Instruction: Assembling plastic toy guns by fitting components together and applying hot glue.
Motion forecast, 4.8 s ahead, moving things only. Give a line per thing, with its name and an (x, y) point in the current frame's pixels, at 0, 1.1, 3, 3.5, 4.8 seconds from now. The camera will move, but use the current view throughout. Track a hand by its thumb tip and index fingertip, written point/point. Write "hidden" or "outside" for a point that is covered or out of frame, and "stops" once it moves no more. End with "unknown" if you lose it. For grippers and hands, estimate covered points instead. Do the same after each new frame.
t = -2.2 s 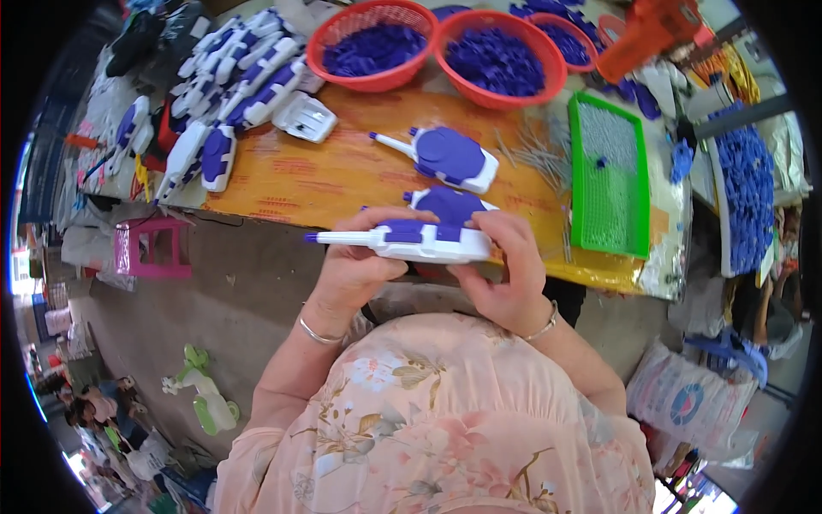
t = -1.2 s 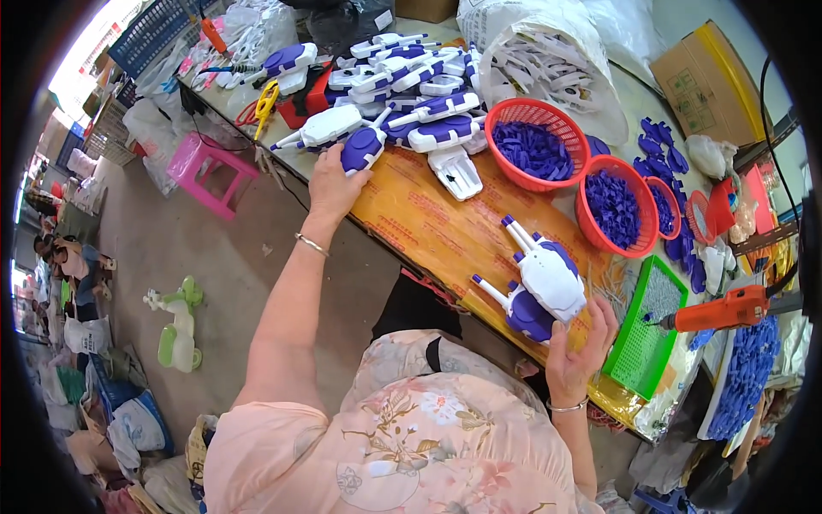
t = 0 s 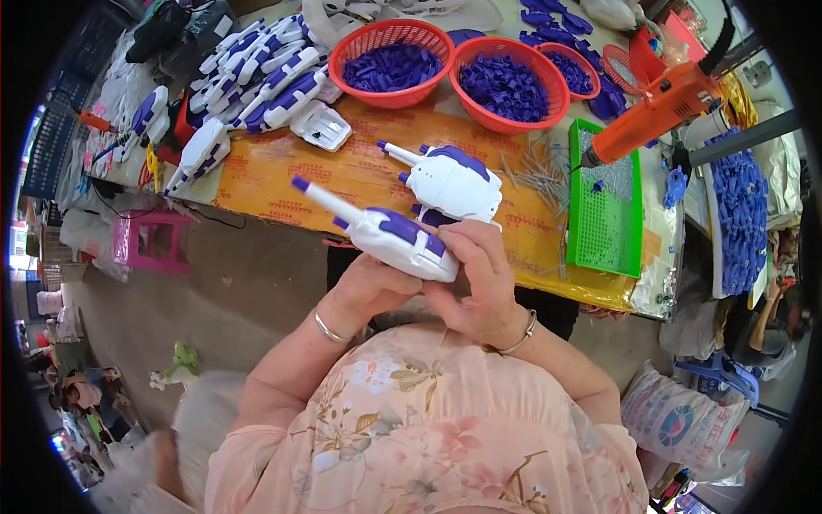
white and purple plastic toy: (455, 185) (455, 185) (407, 159) (135, 168) (109, 236)
white and purple plastic toy: (462, 162) (462, 162) (380, 147) hidden hidden
white and purple plastic toy: (437, 218) (437, 218) (435, 221) (205, 189) (131, 215)
white and purple plastic toy: (405, 243) (551, 202) (541, 206) stops
left hand: (411, 287)/(432, 227) (426, 247)/(458, 167) (359, 202)/(358, 188) (156, 213)/(139, 213) (123, 262)/(120, 260)
right hand: (432, 281)/(444, 233) (554, 248)/(559, 221) (545, 236)/(552, 214) (548, 234)/(552, 215) (555, 230)/(558, 214)

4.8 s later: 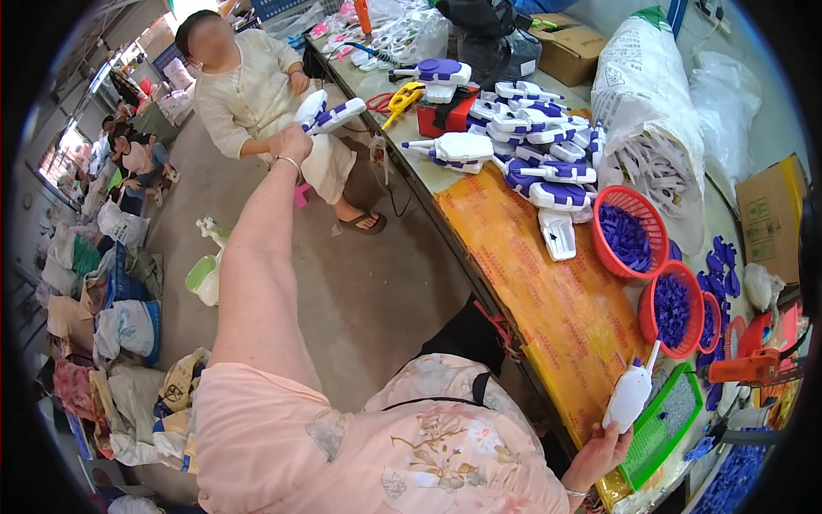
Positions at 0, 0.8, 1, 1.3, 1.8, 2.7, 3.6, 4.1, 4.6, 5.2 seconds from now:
white and purple plastic toy: (310, 109) (299, 118) (289, 117) (286, 118) hidden hidden hidden hidden hidden hidden
white and purple plastic toy: (339, 116) (317, 123) (306, 126) (301, 126) hidden hidden hidden hidden hidden hidden
white and purple plastic toy: (462, 148) (462, 148) (462, 148) (462, 148) (462, 148) (457, 147) (557, 341) (586, 358) stops
white and purple plastic toy: (465, 164) (465, 164) (465, 164) (465, 164) (465, 164) (456, 164) (575, 305) (601, 322) stops
white and purple plastic toy: (568, 172) (568, 172) (568, 172) (568, 172) (568, 172) (568, 172) (568, 172) (568, 172) (560, 170) (571, 204)
left hand: (299, 137)/(296, 133) (301, 136)/(290, 134) (296, 138)/(282, 134) (291, 137)/(281, 138) (389, 109)/(398, 75) (410, 154)/(417, 147) (523, 295)/(533, 291) (553, 324)/(571, 305) (528, 171)/(523, 159) (523, 199)/(524, 214)

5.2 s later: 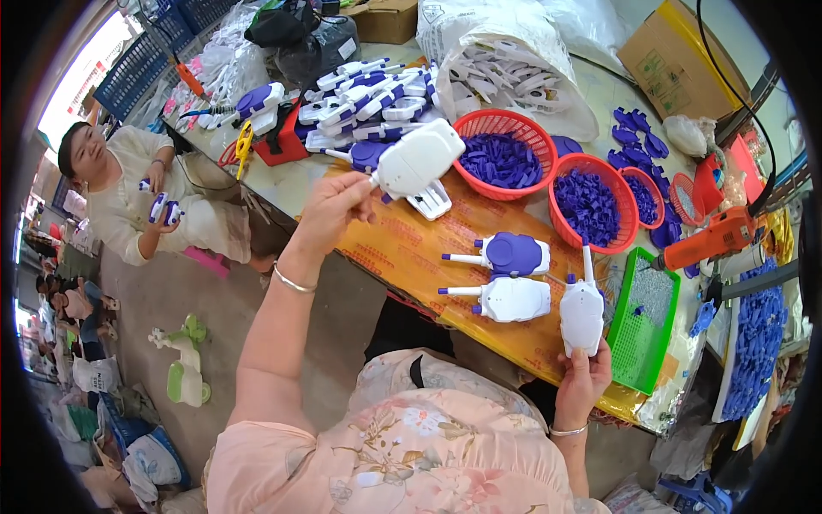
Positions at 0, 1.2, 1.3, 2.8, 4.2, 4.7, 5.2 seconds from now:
white and purple plastic toy: hidden (276, 194) (276, 194) (288, 199) (325, 248) (334, 257) (371, 296)
white and purple plastic toy: (582, 317) (588, 314) (588, 314) (572, 312) (569, 315) stops
white and purple plastic toy: (420, 158) (451, 244) (451, 244) (433, 249) stops
left hand: (366, 180)/(376, 193) (410, 245)/(413, 265) (411, 245)/(414, 264) (299, 210)/(294, 185) (339, 261)/(309, 229) (345, 272)/(315, 240) (397, 324)/(363, 278)
right hand: (580, 347)/(589, 332) (589, 346)/(597, 328) (589, 345)/(597, 327) (574, 344)/(585, 326) (575, 351)/(583, 339) (572, 353)/(582, 340) (575, 364)/(591, 351)

